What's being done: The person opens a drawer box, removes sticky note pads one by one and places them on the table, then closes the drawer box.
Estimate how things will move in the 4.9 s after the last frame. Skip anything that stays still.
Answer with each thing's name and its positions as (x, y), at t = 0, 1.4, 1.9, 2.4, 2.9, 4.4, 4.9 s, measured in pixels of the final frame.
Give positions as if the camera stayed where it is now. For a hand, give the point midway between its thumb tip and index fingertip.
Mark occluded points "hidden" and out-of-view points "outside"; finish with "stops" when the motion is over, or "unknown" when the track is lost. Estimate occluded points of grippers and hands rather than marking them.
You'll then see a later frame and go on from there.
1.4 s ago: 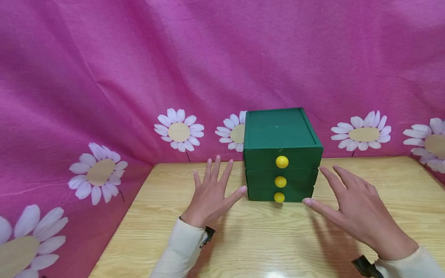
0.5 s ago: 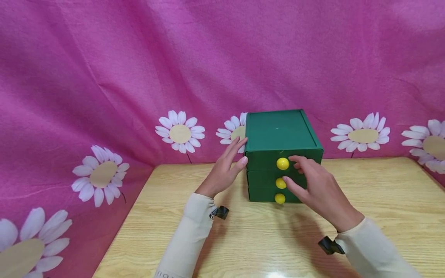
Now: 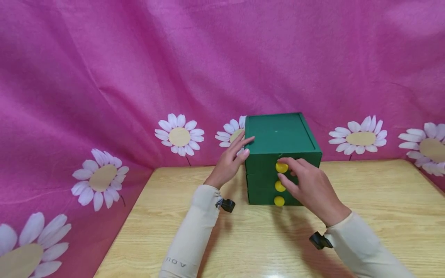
green plastic drawer with yellow knob: (282, 164) (284, 164) (285, 168) (286, 172) (287, 178) (290, 192) (290, 195)
right hand: (279, 170) (280, 168) (281, 171) (281, 176) (283, 181) (285, 197) (284, 204)

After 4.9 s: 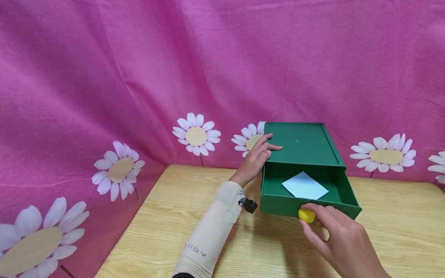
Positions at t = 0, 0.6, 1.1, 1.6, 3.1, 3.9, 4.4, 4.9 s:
green plastic drawer with yellow knob: (308, 208) (309, 213) (310, 219) (312, 225) (314, 237) stops
right hand: (301, 216) (302, 222) (301, 228) (304, 235) (304, 248) (317, 217) (315, 208) (306, 213)

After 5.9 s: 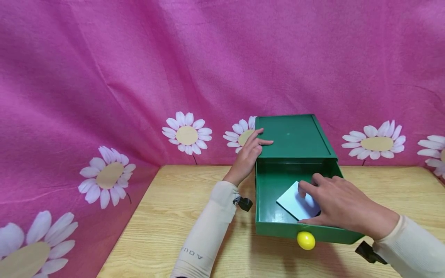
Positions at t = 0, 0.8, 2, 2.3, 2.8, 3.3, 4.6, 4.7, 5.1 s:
light blue sticky note pad: (301, 202) (300, 199) (318, 185) (334, 182) (358, 185) (383, 191) (401, 207) (402, 208) (406, 213)
right hand: (299, 207) (298, 201) (315, 189) (330, 189) (348, 191) (372, 194) (391, 204) (392, 205) (396, 207)

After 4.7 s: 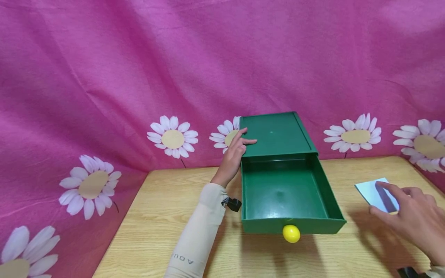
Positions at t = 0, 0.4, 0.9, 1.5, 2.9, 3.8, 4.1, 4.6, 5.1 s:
light blue sticky note pad: (379, 196) (383, 201) (386, 207) (383, 213) stops
right hand: (370, 194) (375, 196) (378, 205) (377, 214) (359, 193) (338, 172) (336, 176) (317, 209) (296, 240)

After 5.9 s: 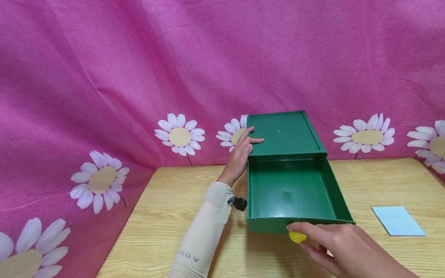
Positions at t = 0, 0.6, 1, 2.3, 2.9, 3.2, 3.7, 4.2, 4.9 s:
green plastic drawer with yellow knob: (299, 226) (299, 214) (295, 203) (289, 178) (288, 172) (287, 168) stops
right hand: (293, 239) (292, 223) (289, 210) (284, 182) (284, 176) (283, 171) stops

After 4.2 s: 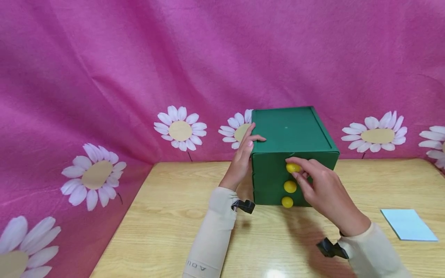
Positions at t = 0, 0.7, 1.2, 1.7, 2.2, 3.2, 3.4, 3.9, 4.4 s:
right hand: (289, 167) (290, 167) (290, 167) (292, 167) (300, 173) (291, 188) stops

